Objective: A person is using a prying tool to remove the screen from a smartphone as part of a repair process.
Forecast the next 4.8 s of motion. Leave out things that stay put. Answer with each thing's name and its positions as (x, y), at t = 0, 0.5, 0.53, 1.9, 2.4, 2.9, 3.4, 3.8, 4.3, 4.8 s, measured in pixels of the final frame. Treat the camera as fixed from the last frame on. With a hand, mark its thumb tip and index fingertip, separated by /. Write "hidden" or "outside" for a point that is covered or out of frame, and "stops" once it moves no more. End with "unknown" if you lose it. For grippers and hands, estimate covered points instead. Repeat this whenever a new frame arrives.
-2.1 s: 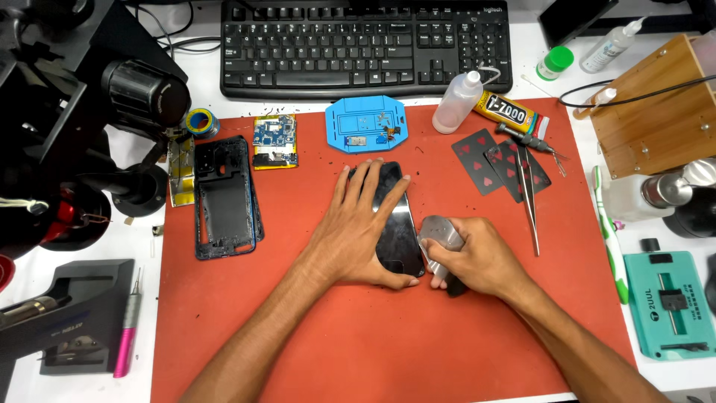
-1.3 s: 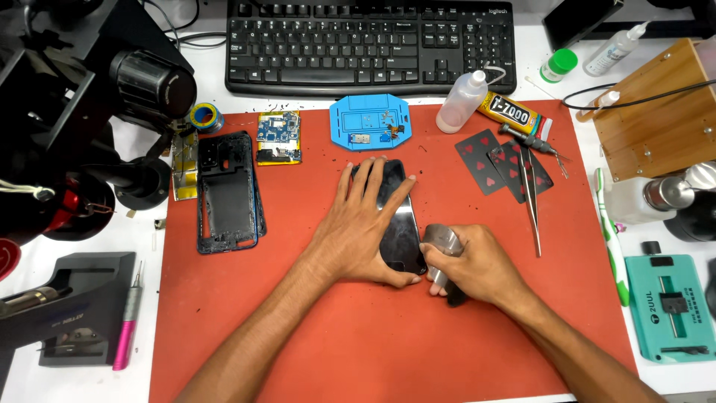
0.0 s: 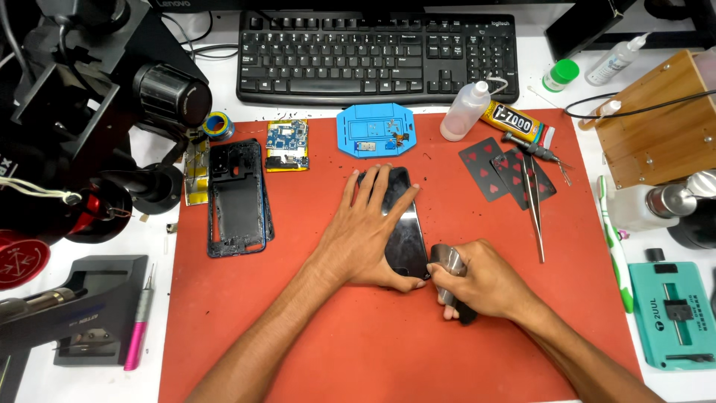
flat metal prying tool: (451, 279) (448, 270) (448, 270) (441, 244) stops
left hand: (418, 287)/(416, 188) (419, 288)/(418, 186) (419, 288)/(418, 186) (420, 250)/(411, 184) (407, 225)/(407, 182) (405, 223)/(405, 182) (404, 222)/(404, 182) (405, 224)/(405, 182) stops
right hand: (428, 273)/(441, 294) (428, 260)/(437, 285) (427, 260)/(437, 284) (417, 231)/(427, 257) (418, 229)/(428, 255) (422, 235)/(433, 256) (423, 237)/(434, 260) (420, 228)/(429, 249) (424, 237)/(436, 259) (419, 229)/(431, 252)

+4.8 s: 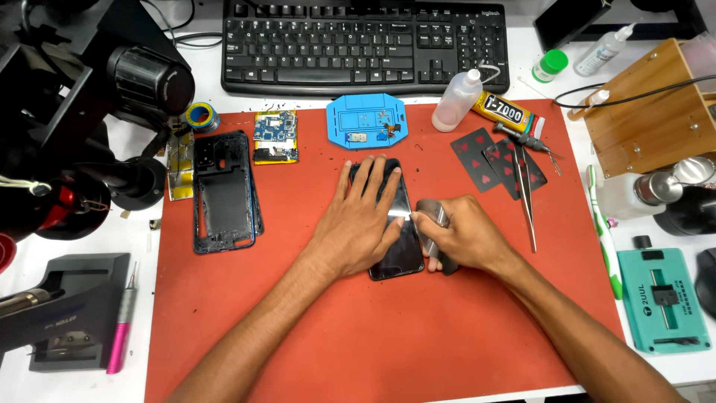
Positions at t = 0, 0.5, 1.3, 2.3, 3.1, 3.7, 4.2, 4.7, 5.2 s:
flat metal prying tool: (435, 233) (432, 226) (431, 220) (428, 207) (427, 202) (432, 209) (431, 214) (429, 211) (429, 192)
left hand: (401, 217)/(397, 172) (407, 220)/(399, 172) (409, 224)/(401, 173) (410, 224)/(401, 174) (410, 226)/(400, 174) (413, 288)/(400, 177) stops
right hand: (412, 220)/(425, 243) (411, 209)/(421, 235) (410, 202)/(419, 229) (408, 191)/(415, 217) (405, 183)/(412, 213) (412, 204)/(418, 224) (414, 200)/(416, 218) (413, 193)/(415, 213) (405, 175)/(407, 196)

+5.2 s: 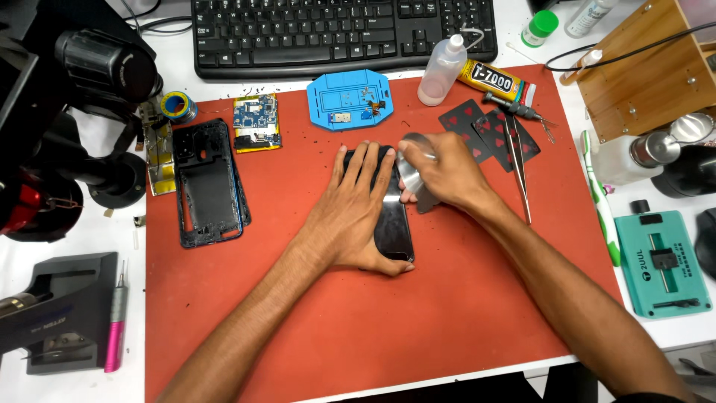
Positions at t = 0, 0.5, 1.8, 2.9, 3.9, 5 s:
flat metal prying tool: (418, 169) (419, 156) (416, 169) (426, 200) (438, 262) (463, 233)
right hand: (392, 153)/(396, 175) (396, 146)/(408, 166) (395, 158)/(408, 177) (404, 199)/(418, 219) (415, 255)/(429, 283) (432, 218)/(426, 247)

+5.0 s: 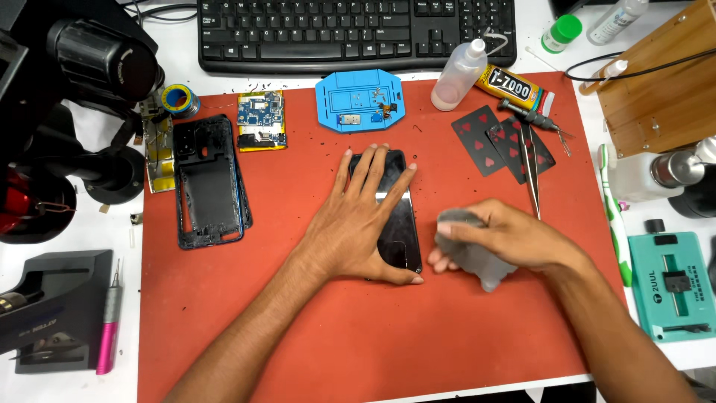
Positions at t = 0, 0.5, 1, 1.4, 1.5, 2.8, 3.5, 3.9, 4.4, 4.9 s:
flat metal prying tool: (472, 246) (492, 230) (460, 270) (462, 254) (457, 248) (432, 170) (426, 171) (427, 172) (426, 183) (431, 210)
left hand: (421, 283)/(415, 166) (427, 236)/(417, 195) (428, 258)/(442, 248) (423, 248)/(420, 240) (415, 240)/(406, 236) (408, 286)/(389, 165) stops
right hand: (440, 229)/(432, 257) (455, 209)/(470, 209) (459, 245)/(448, 248) (441, 239)/(443, 237) (439, 237)/(439, 236) (408, 150)/(425, 175) (403, 152)/(424, 174) (405, 156)/(418, 171) (405, 167)/(432, 181) (408, 194)/(438, 207)

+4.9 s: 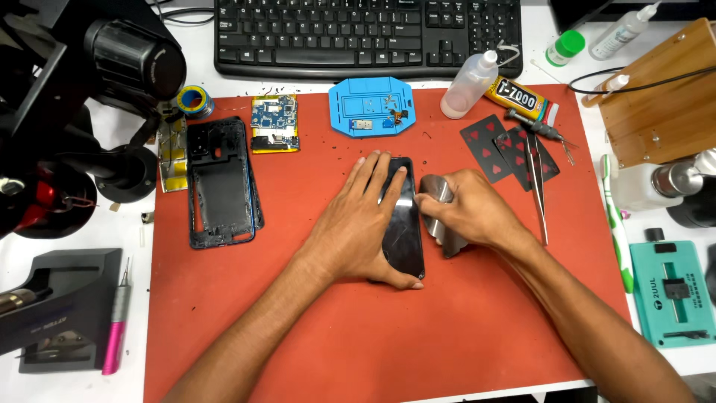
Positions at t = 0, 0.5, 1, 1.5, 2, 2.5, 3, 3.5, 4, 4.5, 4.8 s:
flat metal prying tool: (441, 214) (437, 201) (433, 178) (435, 188) (441, 221) (448, 183) (437, 177) (436, 178) (438, 187) (440, 199) (441, 214)
right hand: (419, 198)/(449, 211) (417, 179)/(438, 207) (414, 156)/(445, 174) (413, 171)/(426, 189) (416, 204)/(437, 224) (425, 160)/(437, 188) (412, 158)/(427, 182) (412, 159)/(424, 180) (413, 172)/(431, 186) (414, 185)/(440, 197) (414, 202)/(436, 219)

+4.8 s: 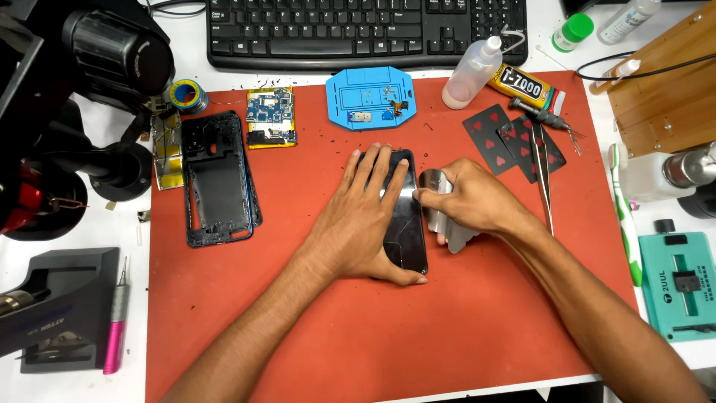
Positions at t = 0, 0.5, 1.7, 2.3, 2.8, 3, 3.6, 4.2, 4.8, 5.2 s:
flat metal prying tool: (443, 208) (449, 189) (450, 179) (448, 181) (447, 184) (444, 194) (441, 202) (451, 168) (443, 169) (439, 171)
left hand: (423, 282)/(405, 161) (423, 282)/(406, 163) (422, 299)/(417, 160) (422, 298)/(417, 159) (421, 298)/(417, 162) (422, 299)/(418, 160) (423, 297)/(414, 158) (426, 280)/(409, 154) stops
right hand: (415, 196)/(438, 213) (423, 165)/(435, 189) (435, 182)/(438, 183) (429, 179)/(438, 191) (427, 184)/(433, 189) (425, 198)/(437, 204) (450, 178)/(449, 188) (429, 151)/(438, 172) (423, 152)/(428, 175) (418, 159)/(426, 181)

